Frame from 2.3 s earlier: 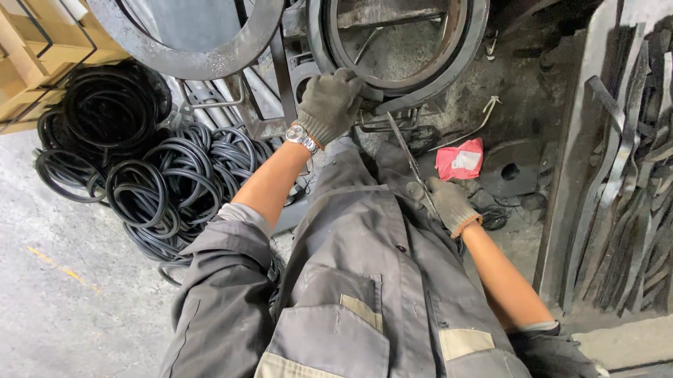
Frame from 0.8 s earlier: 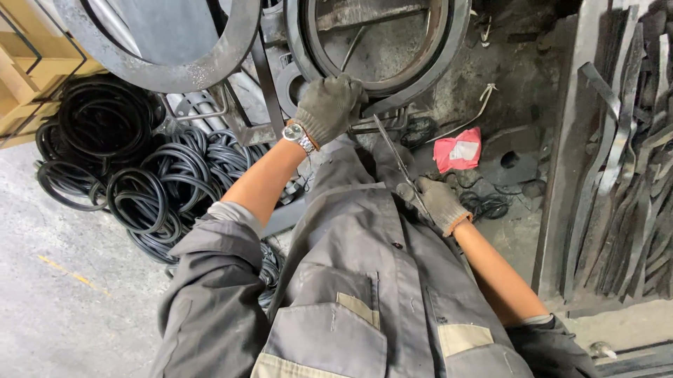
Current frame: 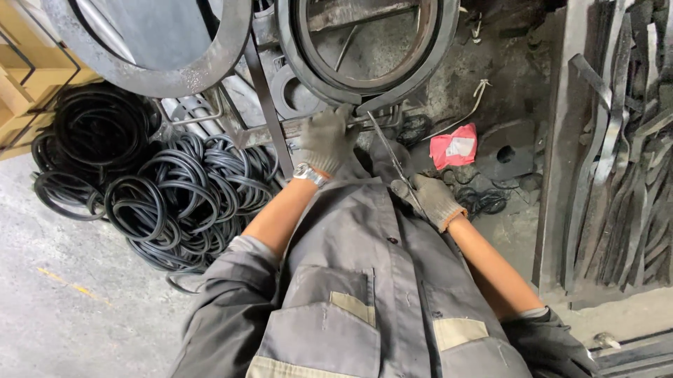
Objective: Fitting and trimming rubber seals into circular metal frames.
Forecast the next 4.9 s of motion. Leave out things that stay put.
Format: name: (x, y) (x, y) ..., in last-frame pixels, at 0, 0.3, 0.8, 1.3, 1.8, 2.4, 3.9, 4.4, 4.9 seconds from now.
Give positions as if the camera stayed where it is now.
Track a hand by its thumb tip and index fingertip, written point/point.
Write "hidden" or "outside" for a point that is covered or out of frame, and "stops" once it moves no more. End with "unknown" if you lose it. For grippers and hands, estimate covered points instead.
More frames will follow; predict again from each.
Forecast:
metal scissors: (397, 166) (395, 165) (388, 152) (374, 160) (383, 164) (538, 213) hidden hidden hidden
dark rubber strip: (412, 82) (412, 80) (408, 78) (399, 81) (347, 106) (347, 115) (418, 69) stops
left hand: (358, 128)/(349, 107) (360, 123)/(357, 110) (364, 116)/(348, 111) (360, 110)/(355, 122) (303, 148)/(316, 147) (318, 142)/(321, 147) (314, 121)/(321, 104) (321, 128)/(325, 110) (321, 131)/(328, 109)
right hand: (392, 187)/(414, 194) (394, 187)/(412, 190) (382, 180)/(387, 172) (377, 185)/(394, 182) (384, 198)/(399, 195) (537, 214)/(542, 224) (348, 127)/(351, 113) (349, 128)/(354, 112) (355, 123)/(359, 119)

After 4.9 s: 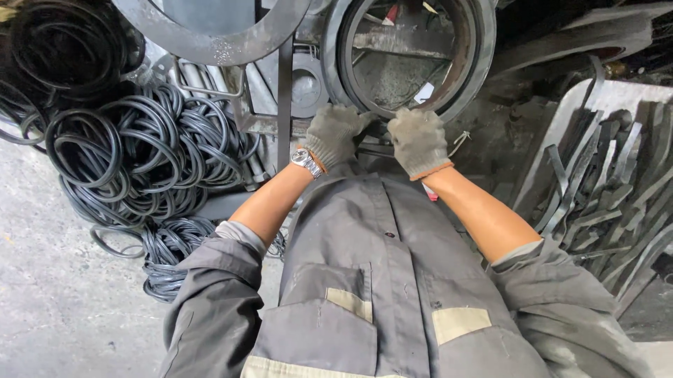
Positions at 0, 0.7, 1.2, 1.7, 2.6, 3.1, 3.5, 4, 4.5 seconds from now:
dark rubber strip: (461, 101) (477, 115) (507, 71) (507, 71) hidden hidden hidden hidden hidden
flat metal ring plate with handles: (210, 11) (210, 11) outside (279, 27) (380, 70) (395, 67) (379, 81) (380, 90) (386, 78)
left hand: (359, 135)/(372, 115) (373, 161)/(377, 150) (257, 101)/(245, 112) (265, 132)/(285, 130) (342, 171)/(358, 171) (347, 170)/(352, 173) (328, 173)/(342, 176) (326, 179)/(338, 175) (335, 173)/(341, 171)

